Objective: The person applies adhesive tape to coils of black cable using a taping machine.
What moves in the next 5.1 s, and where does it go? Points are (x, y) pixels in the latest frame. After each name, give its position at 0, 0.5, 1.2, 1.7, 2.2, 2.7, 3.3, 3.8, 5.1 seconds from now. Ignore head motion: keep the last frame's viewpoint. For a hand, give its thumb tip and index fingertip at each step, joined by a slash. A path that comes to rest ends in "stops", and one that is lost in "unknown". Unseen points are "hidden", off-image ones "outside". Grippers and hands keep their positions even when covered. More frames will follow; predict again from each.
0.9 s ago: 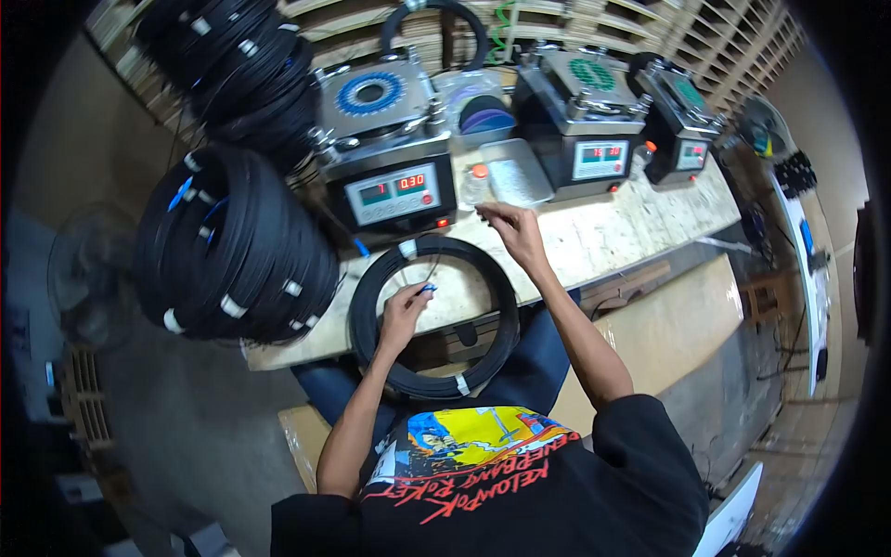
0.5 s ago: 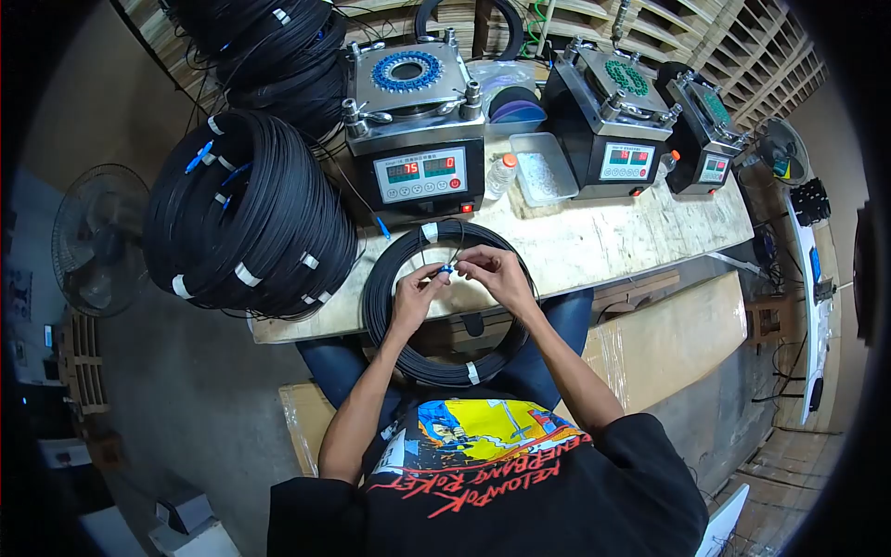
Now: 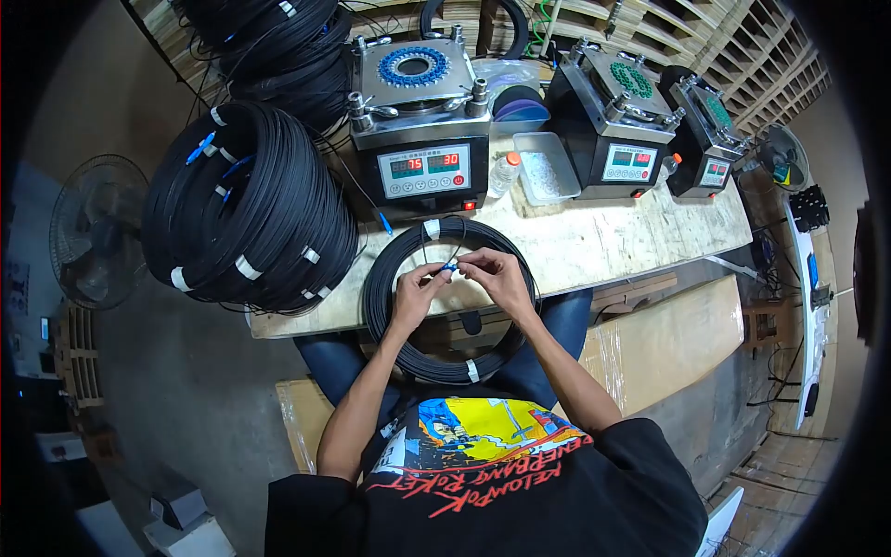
left hand: (448, 273)/(448, 266) (445, 272)/(447, 267) (436, 288)/(436, 281) (429, 282)/(430, 275) stops
right hand: (463, 268)/(459, 262) (460, 270)/(455, 259) (544, 192)/(539, 183) (534, 191)/(532, 181) (541, 172)/(541, 168) (538, 165)/(541, 157) (471, 242)/(469, 234) (444, 268)/(442, 266) (441, 275)/(441, 269)

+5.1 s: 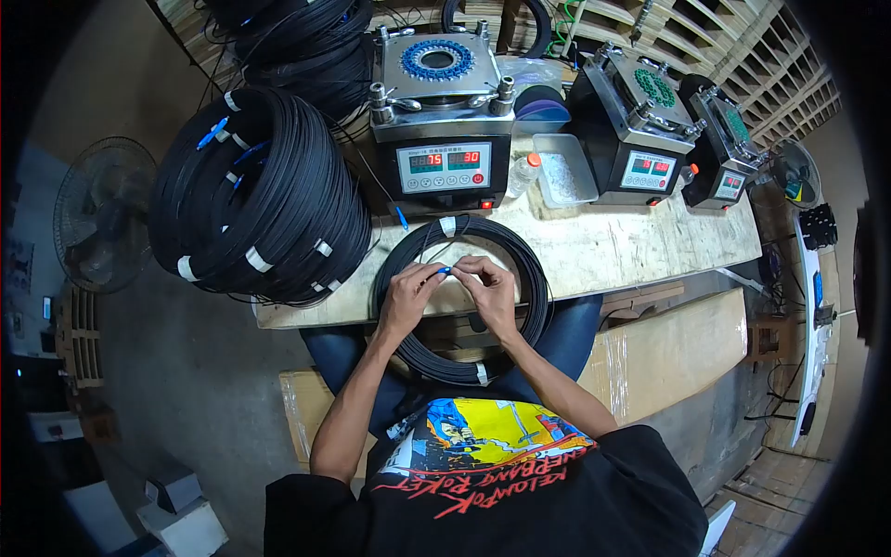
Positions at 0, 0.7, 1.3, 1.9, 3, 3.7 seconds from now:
left hand: (441, 277)/(442, 268) (439, 271)/(439, 262) (440, 272)/(440, 263) (420, 291)/(440, 276) (414, 281)/(431, 269) (409, 270)/(394, 243)
right hand: (456, 275)/(456, 269) (454, 274)/(450, 263) (456, 270)/(454, 261) (487, 259)/(490, 246) (510, 278)/(497, 262) (511, 259)/(519, 235)

